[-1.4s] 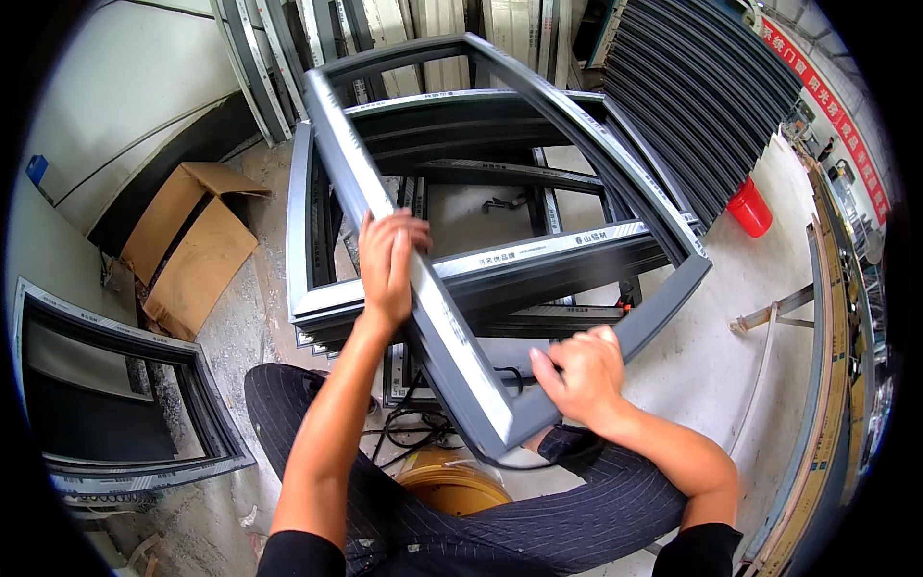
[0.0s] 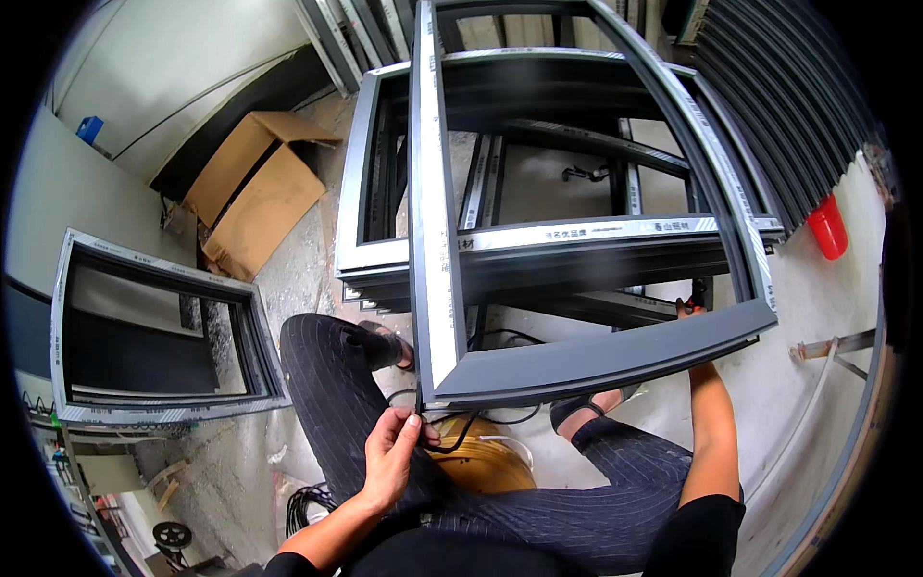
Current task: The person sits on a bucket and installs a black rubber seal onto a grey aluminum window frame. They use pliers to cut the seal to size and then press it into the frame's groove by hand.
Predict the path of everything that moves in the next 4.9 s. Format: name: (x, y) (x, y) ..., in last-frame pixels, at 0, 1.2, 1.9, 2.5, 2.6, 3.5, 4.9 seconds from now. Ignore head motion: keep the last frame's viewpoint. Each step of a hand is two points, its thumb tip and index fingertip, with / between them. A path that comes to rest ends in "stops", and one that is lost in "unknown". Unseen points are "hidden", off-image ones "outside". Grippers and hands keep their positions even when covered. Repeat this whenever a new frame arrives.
black rubber seal strip: (420, 415) (421, 418) (436, 420) (453, 415) (452, 416) (442, 412) (430, 416)
orange-handled pliers: (695, 300) (649, 374) (456, 464) (451, 508) (453, 501) (473, 428) (524, 570)
left hand: (417, 418)/(423, 420) (423, 414)/(434, 427) (435, 412)/(447, 426) (442, 415)/(451, 428) (440, 415)/(450, 429) (428, 417)/(433, 419) (432, 397)/(450, 401)
right hand: (680, 302)/(690, 310) (650, 321)/(643, 332) (455, 472)/(461, 466) (452, 536)/(434, 511) (456, 524)/(437, 503) (468, 455)/(491, 424) outside

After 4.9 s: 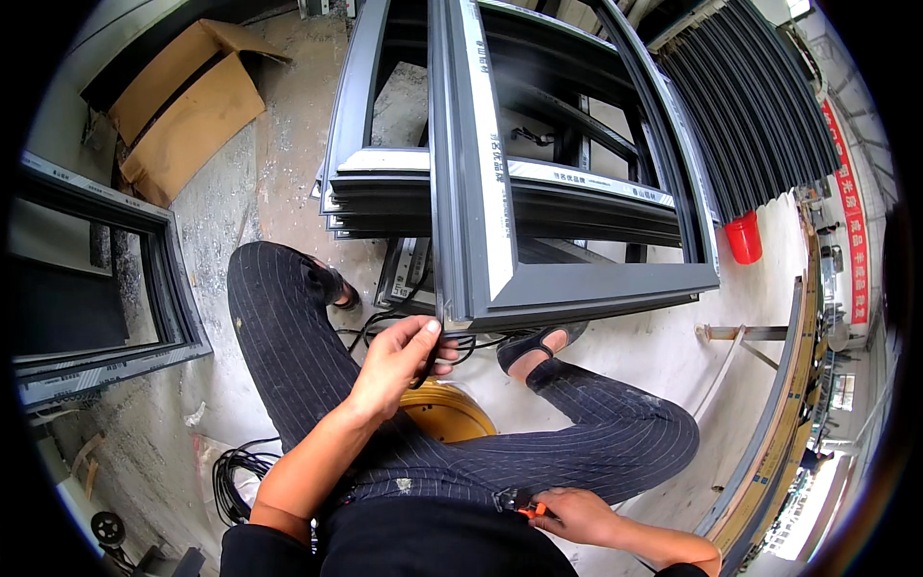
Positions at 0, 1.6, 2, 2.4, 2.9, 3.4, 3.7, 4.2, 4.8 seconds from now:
grey aluminum window frame: (574, 147) (574, 147) (574, 147) (574, 147) (574, 147) (539, 141) (492, 129) (489, 125) (492, 120)
black rubber seal strip: (431, 346) (444, 366) (455, 356) (477, 337) (482, 333) (508, 333) (667, 333) (659, 329) (649, 337)
left hand: (435, 324)/(446, 330) (443, 314)/(441, 325) (438, 321)/(444, 332) (450, 335)/(453, 338) (467, 332)/(468, 337) (382, 293)/(388, 302) (275, 208)/(282, 217) (311, 220)/(326, 237) (435, 258)/(445, 282)
right hand: (530, 526)/(538, 514) (453, 379)/(447, 398) (475, 382)/(470, 379) (510, 343)/(510, 332) (505, 339)/(509, 332) (586, 361)/(594, 334) (680, 344)/(691, 336) (672, 338)/(673, 337) (659, 347)/(659, 345)

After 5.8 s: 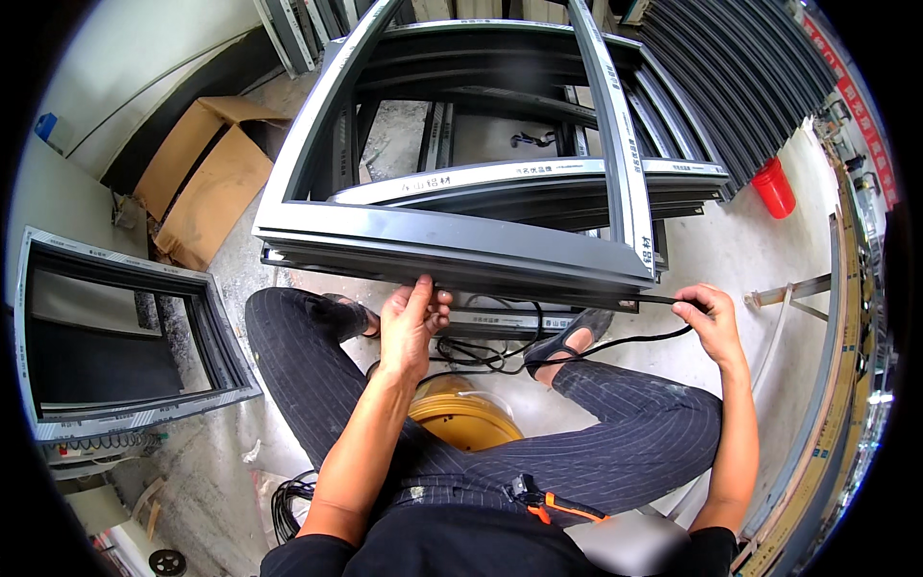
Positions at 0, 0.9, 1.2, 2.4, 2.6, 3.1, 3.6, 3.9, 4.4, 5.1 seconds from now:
grey aluminum window frame: (469, 130) (469, 130) (469, 130) (469, 130) (469, 130) (469, 130) (475, 109) (475, 128) (497, 128) (477, 140)
black rubber seal strip: (656, 300) (658, 310) (642, 316) (626, 316) (632, 317) (635, 313) (452, 365) (452, 365) (452, 365) (424, 373)
left hand: (424, 277)/(434, 292) (381, 270)/(389, 286) (272, 257)/(293, 270) (595, 301)/(595, 323) (592, 302)/(599, 322) (313, 270)/(336, 288) (430, 182)/(429, 183) (379, 242)/(389, 251) (305, 114)/(306, 112) (398, 370)/(426, 372)
right hand: (677, 310)/(680, 303) (674, 319)/(677, 312) (668, 325)/(669, 322) (661, 324)/(660, 320) (662, 321)/(662, 316) (663, 317)/(665, 311) (571, 255)/(599, 249) (528, 323)/(560, 320) (369, 288)/(414, 248) (522, 507)/(531, 485)

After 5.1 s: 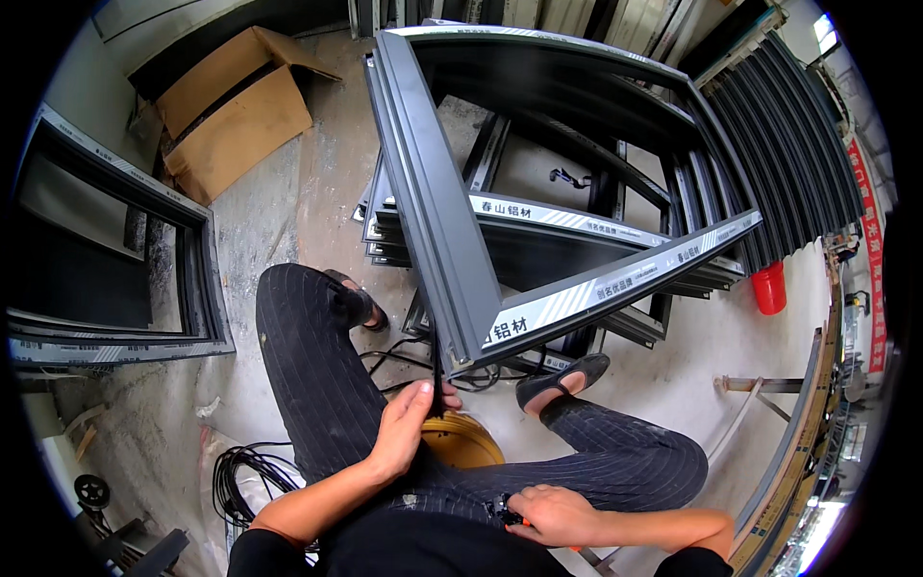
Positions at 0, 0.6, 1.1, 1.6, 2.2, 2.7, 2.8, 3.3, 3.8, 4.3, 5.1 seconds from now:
black rubber seal strip: (437, 387) (454, 391) (461, 383) (468, 385) (470, 382) (468, 380) (467, 381) (467, 378) (467, 385) (466, 386) (459, 390)
orange-handled pliers: (522, 516) (526, 493) (495, 491) (521, 401) (510, 396) (542, 434) (551, 430) (519, 405) (501, 396) (500, 396) (522, 529)
left hand: (427, 385)/(450, 390) (444, 385)/(462, 392) (450, 387)/(462, 398) (452, 390)/(462, 399) (450, 392)/(447, 393) (450, 385)/(466, 396) (450, 385)/(465, 396) (454, 384)/(466, 396) (451, 392)/(450, 390) stops
right hand: (509, 532)/(519, 513) (523, 482)/(519, 458) (478, 510)/(480, 485) (510, 425)/(509, 396) (499, 418)/(495, 388) (520, 445)/(499, 438) (531, 432)/(492, 418) (508, 429)/(511, 405) (500, 410)/(491, 383) (500, 407)/(497, 389) (522, 543)/(528, 525)

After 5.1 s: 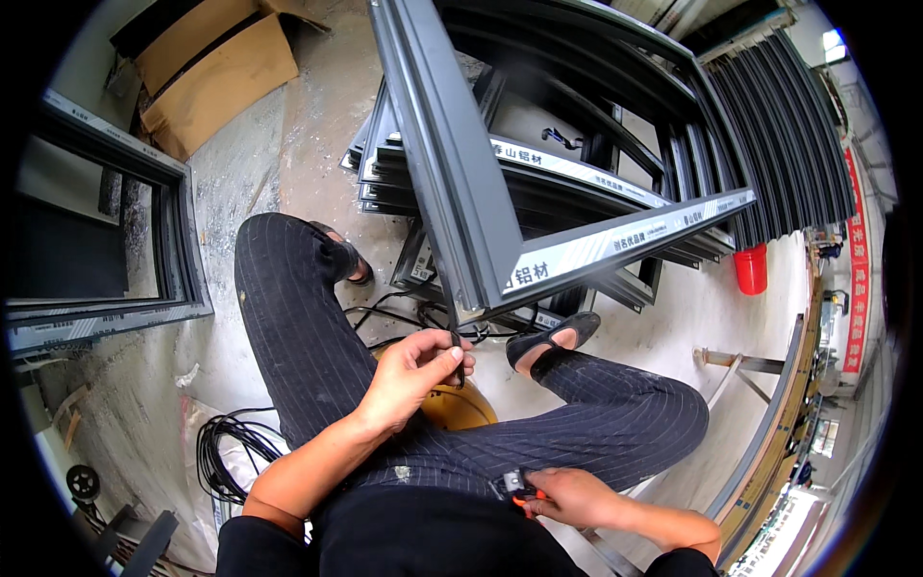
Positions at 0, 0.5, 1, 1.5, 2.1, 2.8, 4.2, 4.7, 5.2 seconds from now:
black rubber seal strip: (456, 346) (479, 357) (471, 362) (480, 357) (478, 354) (474, 356) (469, 359) (483, 330) (487, 319)
orange-handled pliers: (524, 493) (545, 481) stops
left hand: (459, 351)/(468, 350) (472, 341)/(481, 343) (314, 525)/(319, 521) (309, 529)/(310, 525) (311, 527)/(311, 527) (281, 533)/(273, 532) (461, 317)/(448, 334) (462, 339)/(465, 338) (468, 327)/(466, 328)
right hand: (525, 508)/(529, 489) (500, 431)/(496, 356) (483, 396)/(493, 382) (492, 392)/(494, 378) (490, 386)/(496, 374) (492, 385)/(495, 370) (491, 387)/(476, 393) (534, 337)/(522, 316) (530, 329)/(524, 319)

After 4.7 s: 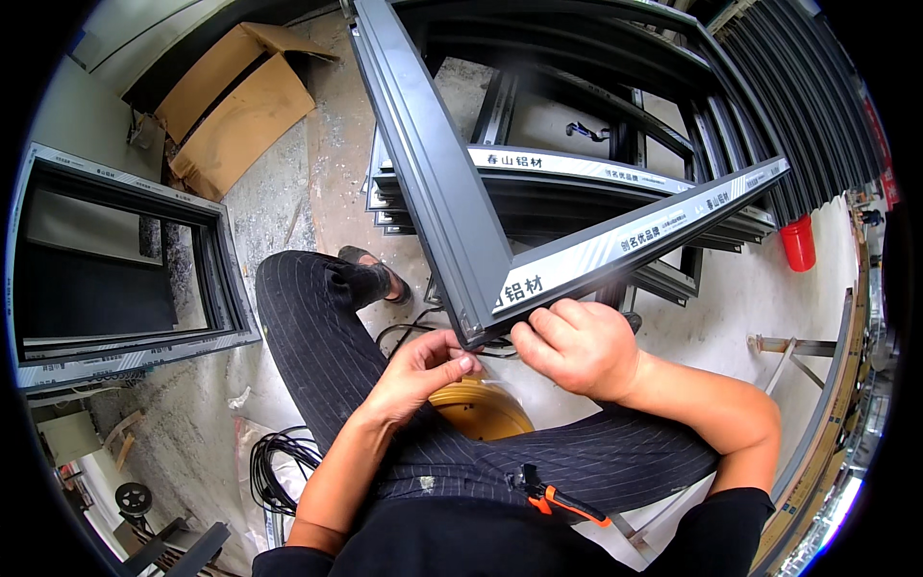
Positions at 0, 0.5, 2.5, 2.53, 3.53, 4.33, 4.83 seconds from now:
grey aluminum window frame: (560, 141) (560, 141) (554, 90) (543, 85) (517, 108) (532, 113) (532, 113)
black rubber seal strip: (490, 346) (497, 334) (603, 178) (583, 173) (527, 212) (569, 259) (574, 286)
left hand: (472, 356)/(477, 354) (478, 343)/(479, 344) (347, 250)/(358, 259) (325, 231)/(336, 241) (279, 155)/(284, 168) (290, 163)/(302, 176) (296, 160)/(300, 173)
right hand: (542, 350)/(524, 330) (542, 342)/(533, 331) (655, 157)/(671, 172) (644, 154)/(659, 167) (780, 269)/(783, 265) (782, 324)/(788, 310) (818, 427)/(806, 425)

